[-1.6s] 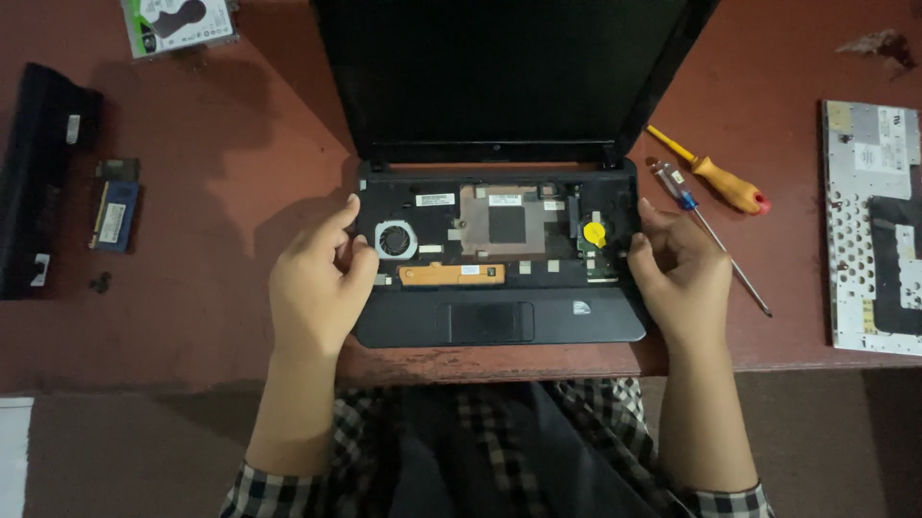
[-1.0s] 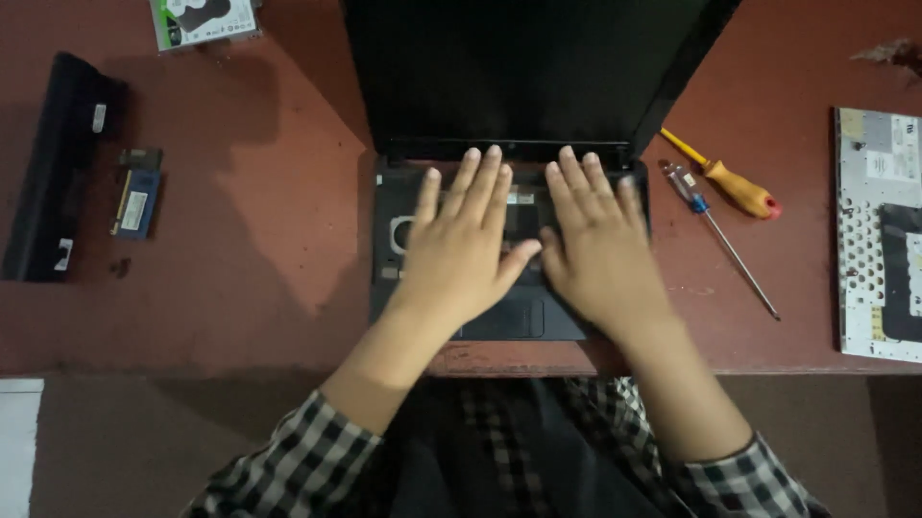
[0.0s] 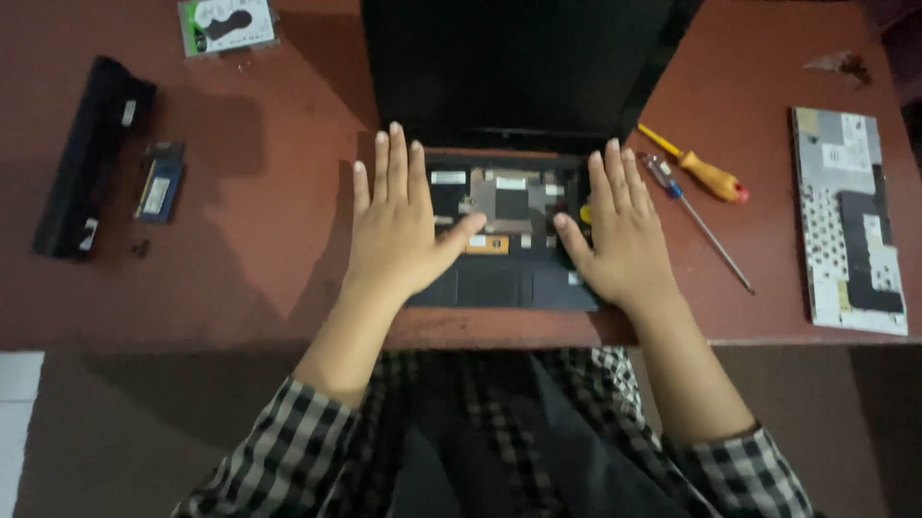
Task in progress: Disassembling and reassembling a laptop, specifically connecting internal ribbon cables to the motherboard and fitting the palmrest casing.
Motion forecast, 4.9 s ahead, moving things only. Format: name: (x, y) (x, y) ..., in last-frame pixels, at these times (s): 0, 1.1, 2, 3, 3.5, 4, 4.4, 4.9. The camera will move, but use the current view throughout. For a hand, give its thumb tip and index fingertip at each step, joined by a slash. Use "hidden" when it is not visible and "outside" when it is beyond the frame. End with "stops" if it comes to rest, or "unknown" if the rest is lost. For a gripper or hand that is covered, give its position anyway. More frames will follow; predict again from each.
black laptop with keyboard removed: (507, 147) (509, 156) (506, 134) (642, 128) (631, 144) (593, 137) (556, 135) (533, 135)
left hand: (481, 217)/(416, 141) (444, 311)/(445, 234) (412, 195)/(402, 187) (557, 150)/(541, 78) (543, 132)/(536, 108) (471, 140)/(497, 139) (442, 177)/(462, 167) (542, 255)/(552, 203)
right hand: (560, 220)/(595, 156) (525, 308)/(537, 268) (656, 229)/(671, 206) (803, 200)/(807, 212) (818, 218)/(826, 217) (767, 221)/(789, 214) (723, 227)/(745, 225) (647, 262)/(662, 237)

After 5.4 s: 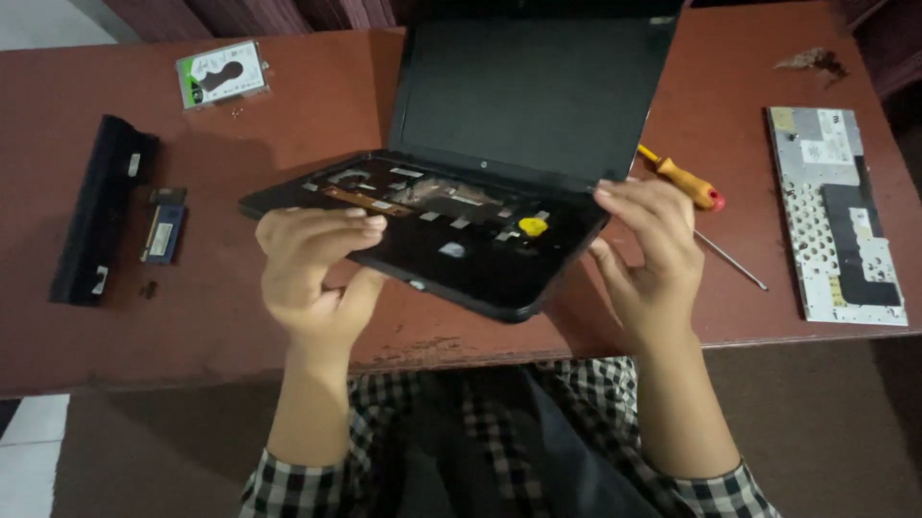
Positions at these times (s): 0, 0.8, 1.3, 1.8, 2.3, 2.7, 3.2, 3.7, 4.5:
left hand: (394, 248)/(385, 237) (372, 246)/(375, 258) (449, 281)/(465, 287) (532, 346)/(507, 301) (505, 268)/(448, 177) (456, 290)/(374, 192) (447, 330)/(368, 205) (388, 337)/(366, 216) (380, 329)/(399, 212)
right hand: (582, 226)/(599, 190) (542, 251)/(517, 263) (602, 237)/(593, 249) (585, 259)/(580, 214) (488, 255)/(526, 182) (545, 264)/(599, 186) (557, 316)/(592, 199) (606, 326)/(616, 212) (612, 323)/(618, 194)

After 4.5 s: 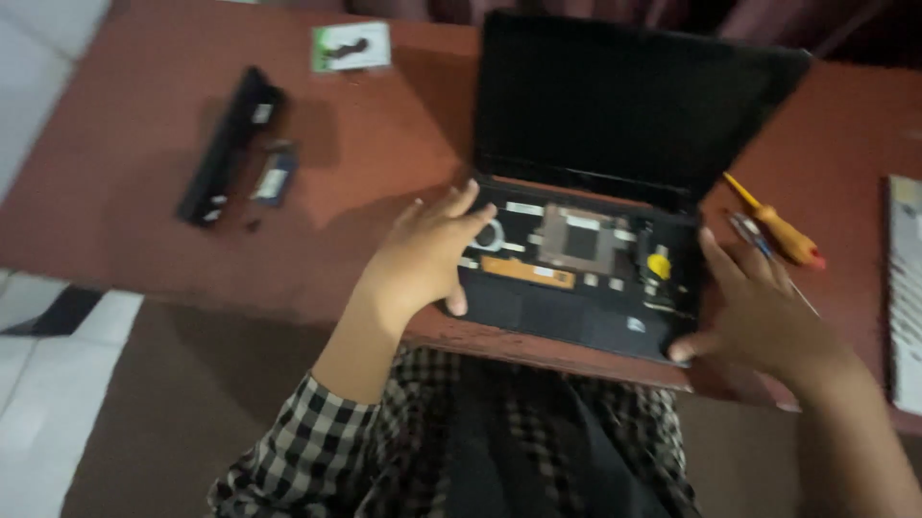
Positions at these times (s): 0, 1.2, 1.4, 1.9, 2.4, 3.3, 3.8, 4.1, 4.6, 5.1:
yellow screwdriver with red cap: (778, 226) (778, 226) (778, 226) (920, 251) (772, 499) (750, 464) (764, 423) (772, 399) (678, 213) (628, 209)
tiny black screw: hidden hidden hidden hidden (618, 392) (617, 362) (631, 351) hidden hidden hidden
left hand: (449, 312)/(491, 206) (250, 233)/(251, 222) (260, 232)/(268, 219) (536, 299)/(530, 298) (610, 380)/(587, 377) (609, 363)/(587, 374) (619, 339)/(628, 345) (631, 332)/(636, 315) (548, 196)/(544, 201) (502, 142)/(501, 155)
right hand: (676, 360)/(710, 234) (772, 297)/(797, 281) (784, 289)/(822, 273) outside outside/(918, 498) (816, 432)/(733, 367) unknown

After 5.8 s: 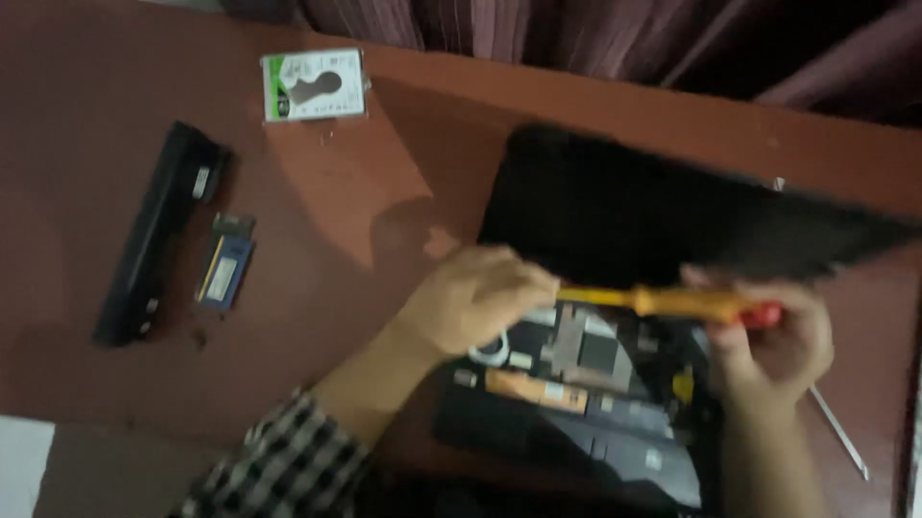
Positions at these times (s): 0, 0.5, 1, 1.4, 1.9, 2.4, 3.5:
yellow screwdriver with red cap: (670, 302) (712, 418) (695, 404) (664, 373) (561, 342) (505, 347) (500, 342)
left hand: (539, 295)/(553, 295) (563, 371)/(546, 363) (559, 355)/(561, 355) (515, 318)/(499, 273) (488, 320)/(459, 292) (486, 315)/(456, 288) (499, 304)/(493, 240)
right hand: (725, 332)/(754, 298) (772, 470)/(815, 440) (758, 464)/(804, 428) (712, 414)/(750, 388) (579, 372)/(605, 315) (518, 361)/(500, 320) (523, 354)/(515, 309)

